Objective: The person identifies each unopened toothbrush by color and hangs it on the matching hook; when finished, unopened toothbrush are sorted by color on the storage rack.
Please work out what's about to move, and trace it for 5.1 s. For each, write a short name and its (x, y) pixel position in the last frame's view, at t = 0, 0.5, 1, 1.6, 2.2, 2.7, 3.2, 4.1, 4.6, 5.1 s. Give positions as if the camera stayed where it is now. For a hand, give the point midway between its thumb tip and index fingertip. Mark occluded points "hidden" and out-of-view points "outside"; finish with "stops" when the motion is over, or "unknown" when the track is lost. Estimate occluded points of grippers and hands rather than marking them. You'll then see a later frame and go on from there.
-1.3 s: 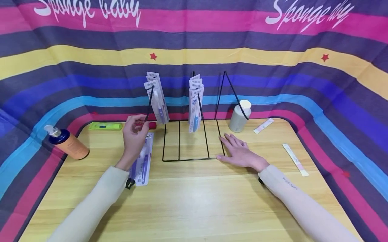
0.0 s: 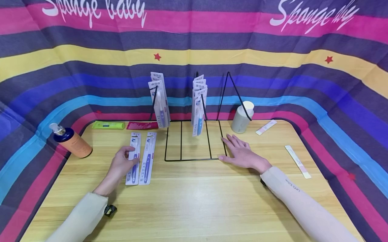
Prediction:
purple toothbrush in blister pack: (133, 159) (136, 153) (135, 143) (151, 143) (156, 119) (159, 110) stops
purple toothbrush in blister pack: (147, 158) (147, 158) (147, 158) (147, 158) (147, 158) (147, 158) (147, 158) (150, 163) (141, 149) (154, 146)
left hand: (133, 155) (134, 147) (132, 145) (148, 149) (152, 128) (151, 125) (144, 150) (144, 157) (134, 156) (146, 151)

